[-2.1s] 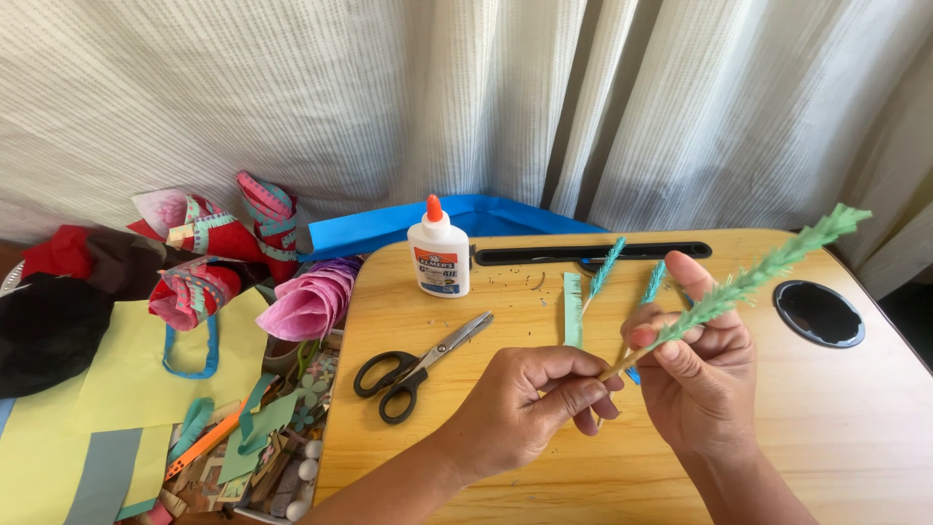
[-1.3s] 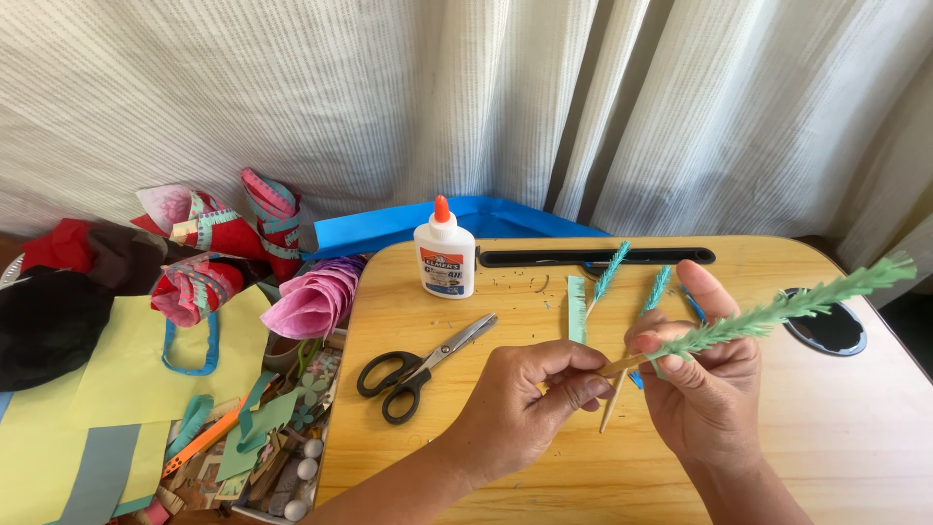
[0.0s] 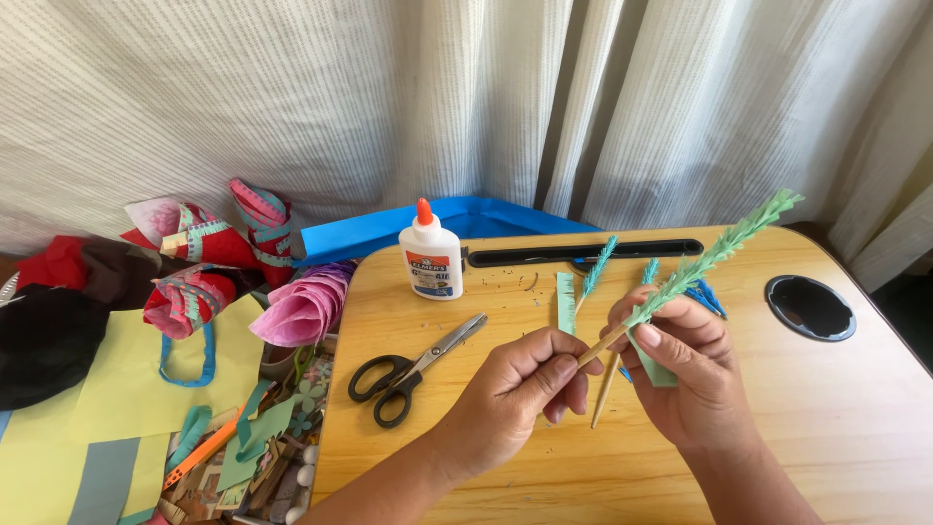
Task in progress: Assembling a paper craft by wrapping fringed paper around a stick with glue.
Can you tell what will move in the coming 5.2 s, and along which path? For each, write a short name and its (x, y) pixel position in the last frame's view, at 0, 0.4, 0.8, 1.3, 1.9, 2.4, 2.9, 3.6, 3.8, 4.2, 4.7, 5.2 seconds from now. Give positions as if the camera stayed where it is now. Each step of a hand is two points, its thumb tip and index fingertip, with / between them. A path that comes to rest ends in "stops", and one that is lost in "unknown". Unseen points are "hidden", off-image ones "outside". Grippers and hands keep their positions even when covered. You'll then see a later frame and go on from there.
wooden stick wrapped in light green fringed paper: (681, 280) (674, 284) (668, 277) (657, 273) (646, 268) (638, 266) (636, 264) (647, 268) (647, 270) (642, 271) (637, 274) (642, 259)
left hand: (573, 360)/(598, 372) (582, 369)/(579, 371) (570, 358)/(588, 378) (574, 362)/(581, 382) (560, 347)/(579, 384) (557, 348)/(576, 386) (560, 351)/(569, 389) (563, 350)/(571, 376) (564, 352)/(570, 372) (563, 349)/(563, 358) (565, 350)/(563, 355) (573, 345)/(565, 349)
right hand: (644, 333)/(650, 318) (641, 340)/(649, 329) (637, 328)/(661, 296) (637, 338)/(639, 309) (638, 344)/(623, 306) (634, 345)/(610, 296) (636, 342)/(602, 299) (637, 346)/(628, 307) (635, 347)/(629, 307) (627, 347)/(629, 306) (650, 347)/(622, 303) (671, 334)/(589, 313)

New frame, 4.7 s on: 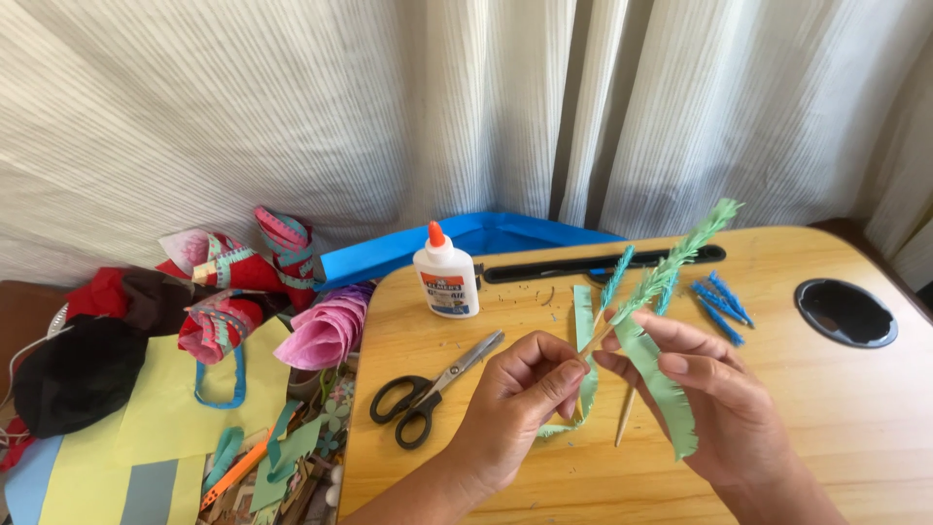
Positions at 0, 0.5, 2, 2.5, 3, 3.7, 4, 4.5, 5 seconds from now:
wooden stick wrapped in light green fringed paper: (650, 289) (651, 275) (598, 211) (563, 206) (565, 202) stops
left hand: (579, 369)/(578, 374) (587, 365)/(579, 368) (564, 305)/(598, 314) (534, 294)/(557, 310) (532, 289)/(556, 298) (545, 297)/(552, 305) (544, 295)/(565, 314) (543, 296)/(558, 304) (547, 298)/(548, 297)
right hand: (668, 363)/(636, 319) (686, 352)/(599, 334) (587, 253)/(581, 268) (555, 264)/(544, 244) (561, 253)/(542, 241) (564, 254)/(551, 244) (569, 249)/(558, 241) (566, 250)/(548, 242) (562, 254)/(547, 245)

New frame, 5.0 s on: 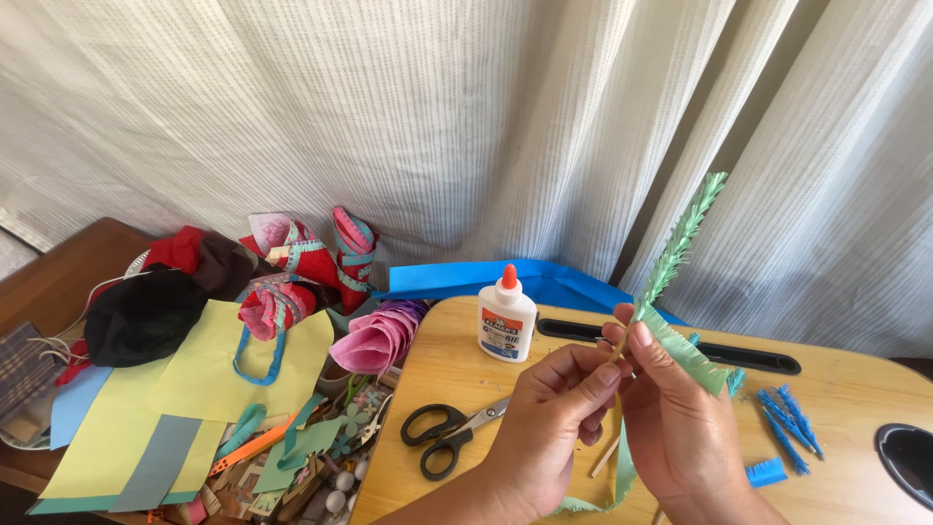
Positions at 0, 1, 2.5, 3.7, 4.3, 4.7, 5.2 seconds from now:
left hand: (616, 368)/(615, 367) (614, 370)/(624, 380) (632, 381)/(657, 382) (630, 388)/(614, 391) (617, 374)/(633, 375) (615, 372)/(624, 378) (619, 373)/(629, 372)
right hand: (640, 328)/(622, 314) (632, 330)/(621, 315) (650, 318)/(616, 293) (629, 335)/(614, 313) (637, 327)/(623, 369) (624, 337)/(605, 301) (654, 381)/(608, 305)

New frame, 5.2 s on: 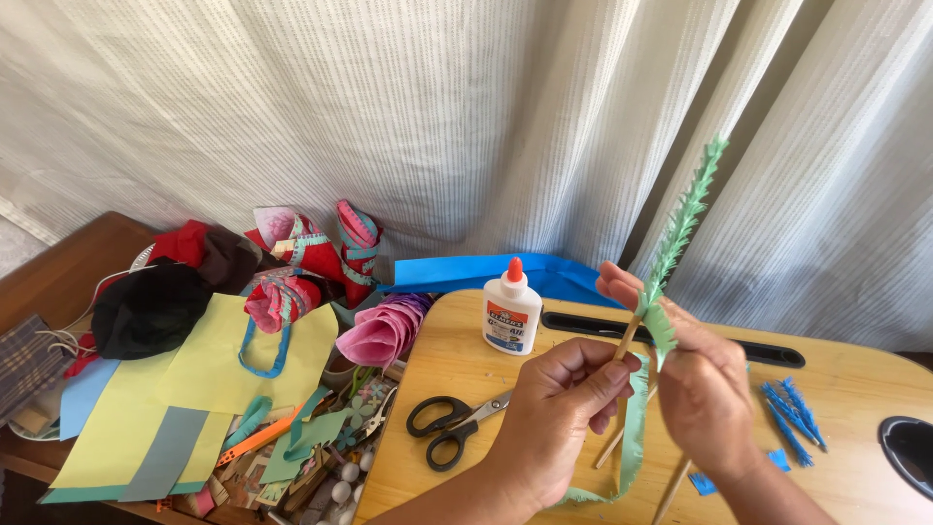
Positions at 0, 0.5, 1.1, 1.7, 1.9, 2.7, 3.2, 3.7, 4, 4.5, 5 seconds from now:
wooden stick wrapped in light green fringed paper: (668, 255) (756, 300) (760, 300) (761, 303) (770, 306) (768, 296) (769, 300) (778, 308) (771, 307) (776, 314) (766, 305)
left hand: (627, 364)/(637, 364) (660, 401)/(671, 406) (654, 401)/(663, 392) (661, 404)/(665, 401) (661, 406)/(654, 403) (657, 405)/(648, 395) (645, 384)/(649, 384) (637, 378)/(639, 380) (640, 377)/(666, 403) (647, 382)/(651, 403) (647, 382)/(654, 378)
right hand: (662, 372)/(616, 297) (716, 365)/(672, 353) (702, 364)/(673, 347) (688, 376)/(669, 368) (685, 377)/(672, 359) (678, 365)/(666, 357) (672, 370)/(664, 357) (665, 367)/(651, 346) (671, 375)/(652, 365) (654, 383)/(656, 359) (654, 368)/(650, 349)

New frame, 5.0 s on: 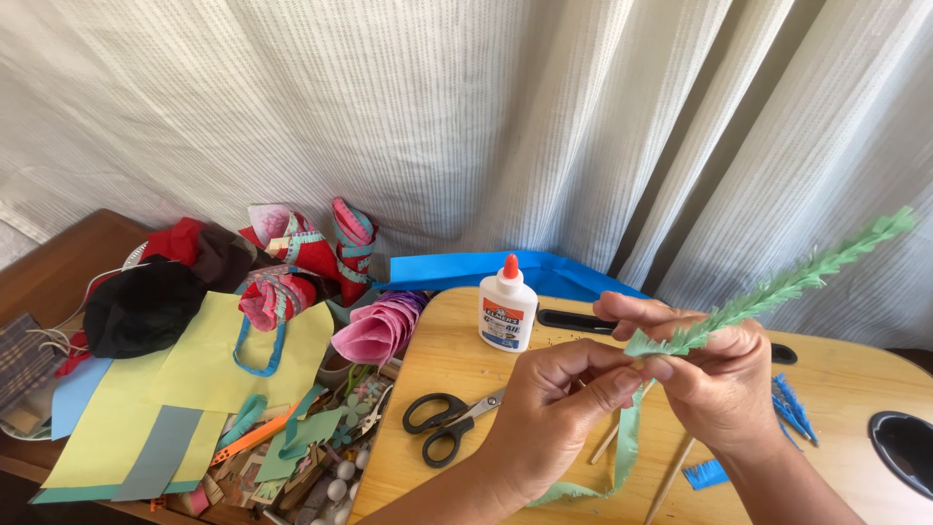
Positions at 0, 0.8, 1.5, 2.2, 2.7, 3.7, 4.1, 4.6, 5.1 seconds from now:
wooden stick wrapped in light green fringed paper: (758, 300) (703, 273) (681, 262) (683, 265) (664, 260) (636, 250) (645, 252) (696, 234) (723, 358)
left hand: (641, 378)/(648, 373) (626, 364)/(619, 368) (620, 359)/(620, 352) (620, 360)/(608, 363) (625, 364)/(593, 372) (625, 361)/(626, 353) (635, 365)/(625, 359) (621, 376)/(624, 357) (643, 399)/(649, 396)
right hand: (648, 363)/(644, 345) (636, 348)/(647, 335) (638, 340)/(640, 325) (636, 342)/(637, 334) (628, 343)/(621, 340) (641, 313)/(620, 334) (635, 315)/(613, 330) (693, 273)/(675, 291) (732, 394)/(710, 409)

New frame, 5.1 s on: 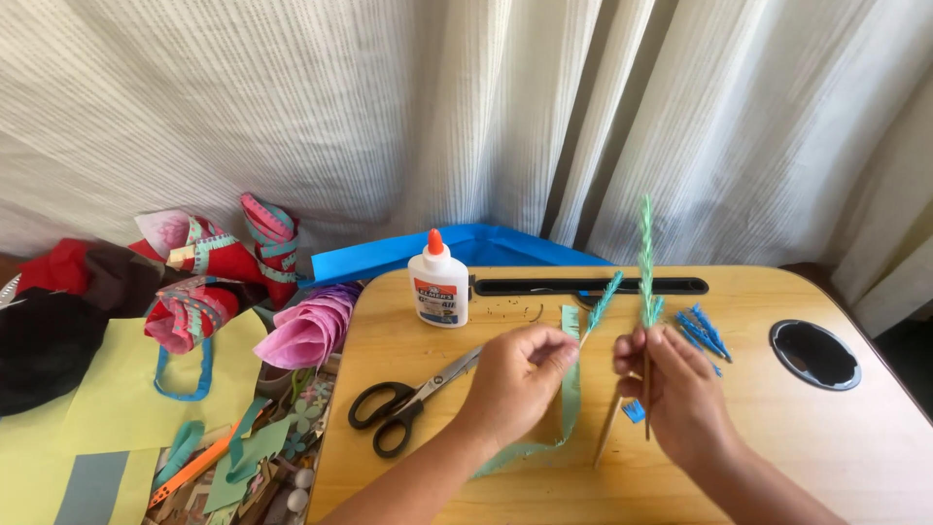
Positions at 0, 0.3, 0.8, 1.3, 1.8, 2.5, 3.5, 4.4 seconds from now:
wooden stick wrapped in light green fringed paper: (646, 299) (644, 310) (644, 301) (652, 310) (696, 314) (698, 320) (686, 308) (690, 309)
left hand: (577, 352)/(583, 347) (637, 417)/(637, 416) (637, 426)/(637, 429) (645, 435)/(654, 440) (624, 414)/(612, 433) (635, 435)/(635, 421) (632, 422)/(619, 402) (624, 421)/(621, 412)
right hand: (657, 331)/(640, 348) (642, 355)/(627, 374) (670, 367)/(639, 353) (653, 374)/(627, 366) (664, 375)/(659, 366) (667, 376)/(654, 385) (667, 376)/(665, 362) (671, 372)/(686, 335)

